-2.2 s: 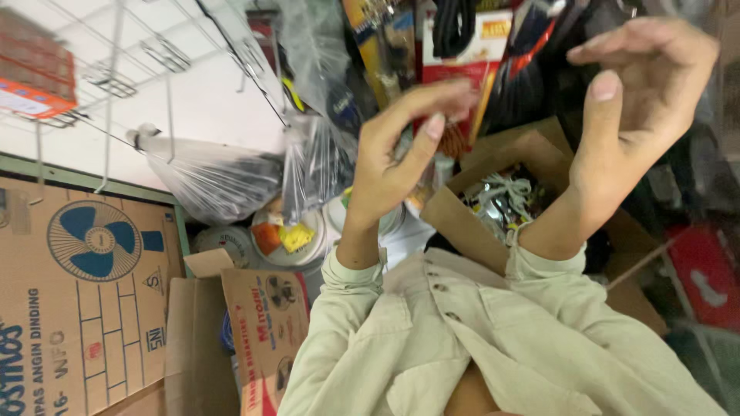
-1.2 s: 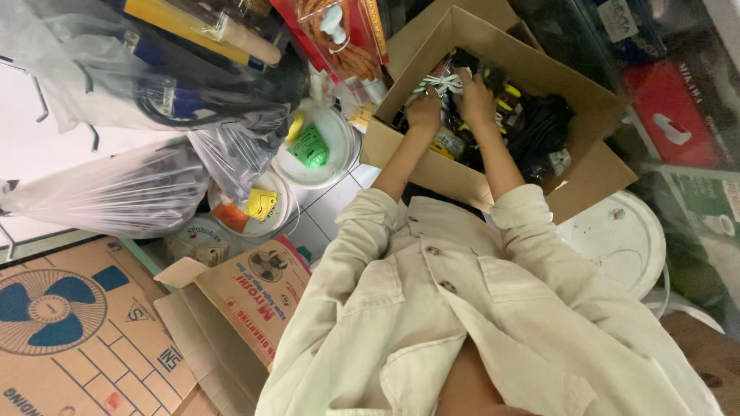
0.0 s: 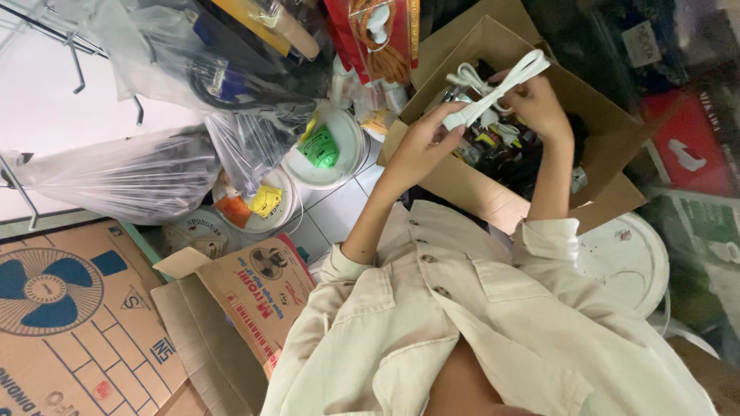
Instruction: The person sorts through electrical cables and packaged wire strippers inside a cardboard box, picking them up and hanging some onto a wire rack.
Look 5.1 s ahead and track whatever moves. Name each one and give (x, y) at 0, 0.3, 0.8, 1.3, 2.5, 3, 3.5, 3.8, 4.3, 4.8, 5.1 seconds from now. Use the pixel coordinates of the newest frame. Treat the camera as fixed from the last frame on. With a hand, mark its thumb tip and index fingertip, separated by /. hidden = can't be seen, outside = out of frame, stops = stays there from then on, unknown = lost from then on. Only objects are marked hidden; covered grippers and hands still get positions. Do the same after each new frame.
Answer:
white bundled power cord: (495, 92) hidden (174, 313) (138, 359) (82, 414) outside outside outside outside outside outside
white bundled power cord: (476, 84) (476, 142) hidden (225, 377) (217, 395) outside outside (296, 294) (198, 412) (198, 414) outside
left hand: (461, 134)/(465, 112) (442, 150)/(452, 111) (397, 184)/(373, 149) (406, 150)/(370, 159) (392, 154)/(355, 166) (387, 155)/(351, 175) (383, 151)/(356, 165) (409, 185)/(362, 166) (381, 165)/(339, 180) (388, 167)/(352, 176) (381, 156)/(345, 169)
right hand: (506, 100)/(497, 85) (533, 89)/(551, 47) (466, 161)/(467, 131) (433, 170)/(431, 128) (425, 112)/(424, 134) (415, 153)/(434, 138) (429, 121)/(439, 128) (484, 86)/(473, 94) (456, 101)/(434, 115) (478, 122)/(485, 97) (442, 165)/(456, 136)

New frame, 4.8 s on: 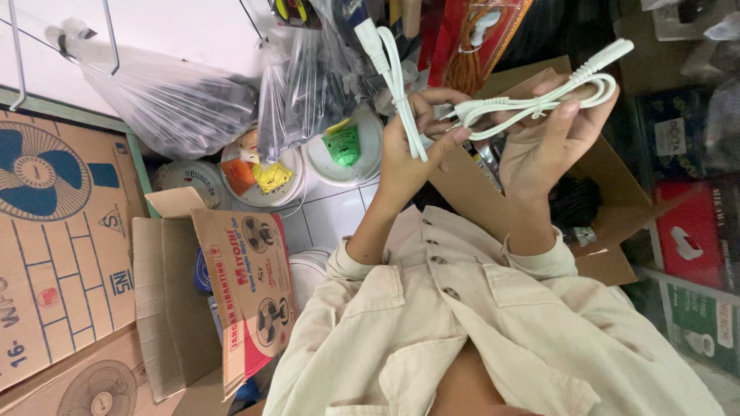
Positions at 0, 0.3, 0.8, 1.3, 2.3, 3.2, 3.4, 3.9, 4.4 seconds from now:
white bundled power cord: (397, 95) (383, 96) (366, 95) (372, 115) (382, 102) (382, 105) (381, 103) (397, 97) (401, 96)
white bundled power cord: (535, 105) (503, 121) (450, 123) (465, 114) (471, 122) (468, 85) (479, 82) (499, 106) (479, 131)
left hand: (463, 129)/(423, 129) (458, 117)/(417, 121) (441, 116)/(405, 125) (444, 115)/(410, 130) (451, 117)/(412, 132) (446, 122)/(412, 136) (446, 122)/(411, 134) (460, 122)/(432, 129) (457, 122)/(426, 133)
right hand: (568, 106)/(575, 89) (520, 138)/(533, 120) (463, 178)/(460, 127) (478, 131)/(459, 155) (474, 142)/(464, 106) (481, 105)/(465, 104) (488, 99)/(476, 103) (490, 123)/(505, 111) (494, 130)/(507, 133)

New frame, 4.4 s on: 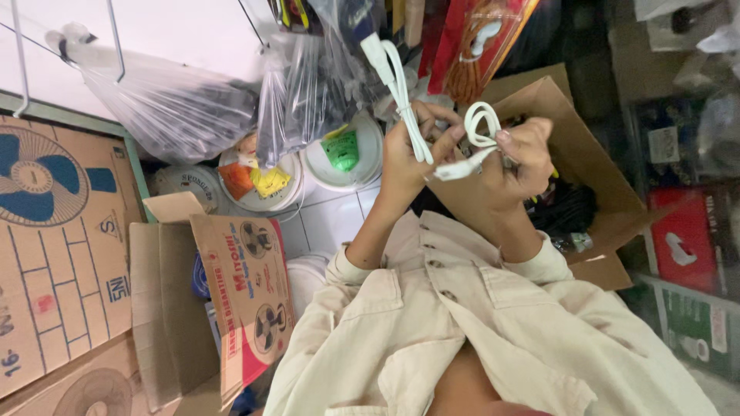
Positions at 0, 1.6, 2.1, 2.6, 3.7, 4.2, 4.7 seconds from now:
white bundled power cord: (402, 104) outside outside outside outside outside outside
left hand: (457, 130)/(426, 140) outside outside outside (462, 5)/outside (463, 2)/outside (459, 13)/(462, 14)

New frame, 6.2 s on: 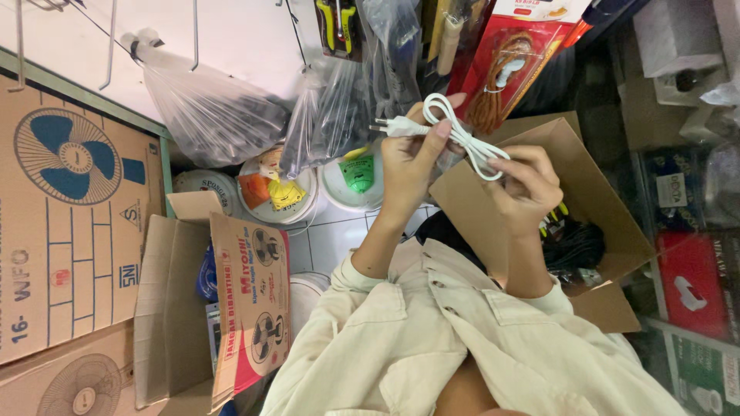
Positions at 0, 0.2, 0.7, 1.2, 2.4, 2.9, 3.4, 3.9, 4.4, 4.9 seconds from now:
white bundled power cord: (457, 134) (452, 131) (455, 135) (455, 143) (499, 112) (487, 114) (485, 125) (492, 149) (494, 136) (498, 126)
left hand: (447, 122)/(457, 103) (444, 119)/(444, 93) (452, 126)/(455, 106) (463, 142)/(462, 105) (461, 137)/(472, 124) (446, 147)/(453, 122) (441, 155)/(460, 136) (439, 129)/(443, 106) (465, 156)/(459, 109) (465, 146)/(469, 125)
right hand: (482, 174)/(494, 159) (475, 169)/(482, 157) (485, 146)/(498, 138) (470, 141)/(478, 128) (530, 116)/(539, 117) (518, 136)/(540, 104) (540, 106)/(540, 93) (549, 137)/(557, 122) (560, 122)/(570, 106) (537, 141)/(563, 91)

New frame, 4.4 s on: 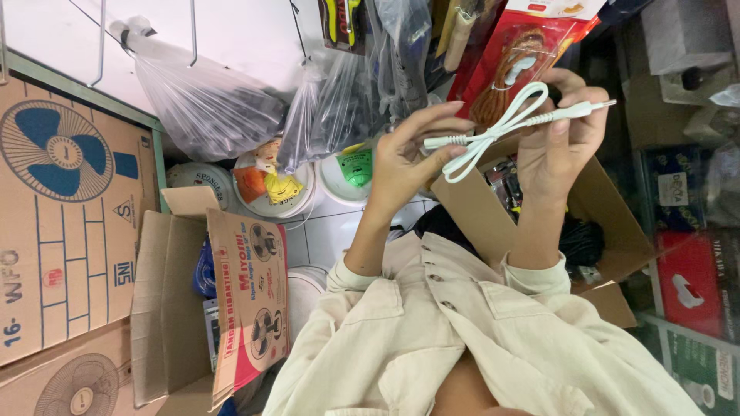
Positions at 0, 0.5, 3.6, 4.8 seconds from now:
left hand: (462, 152)/(456, 104) (461, 142)/(467, 121) outside (488, 184)/(486, 184)
right hand: (558, 120)/(568, 104) (535, 139)/(562, 88) outside (497, 188)/(507, 174)

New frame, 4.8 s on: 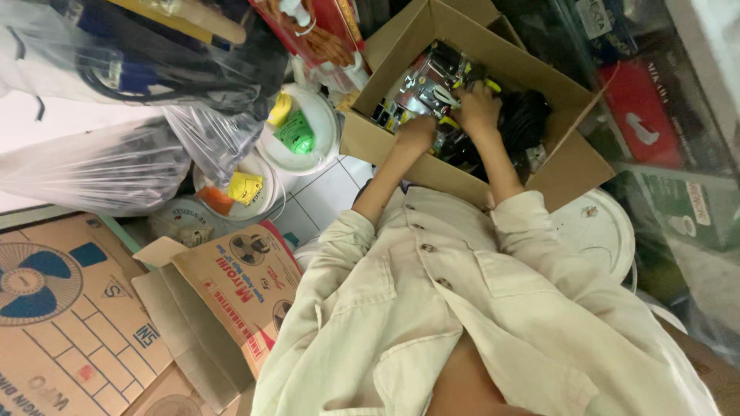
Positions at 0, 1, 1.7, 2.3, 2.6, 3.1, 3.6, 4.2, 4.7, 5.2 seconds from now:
white bundled power cord: (437, 97) (550, 62) (603, 66) (547, 73) (483, 83) (398, 102) (356, 110) (315, 75) (340, 84) (352, 58)
thick black coiled power cable: (523, 116) (523, 116) (519, 98) (451, 81) (371, 83) (333, 88) (247, 97) (159, 111) (180, 109) (206, 104)
left hand: (433, 126)/(433, 124) (484, 152)/(487, 121) (477, 121)/(477, 110) (431, 105)/(437, 95) (405, 129)/(395, 80) (384, 134)/(360, 90) (350, 149)/(316, 99) (323, 118)/(265, 90) (331, 106)/(272, 83) (323, 110)/(293, 77)
right hand: (452, 115)/(454, 93) (544, 68)/(542, 62) (620, 44)/(620, 36) (581, 48)/(564, 47) (494, 80)/(494, 61) (409, 91)/(421, 80) (384, 81)/(375, 67) (367, 20)/(342, 29) (358, 92)/(367, 29) outside/(372, 8)

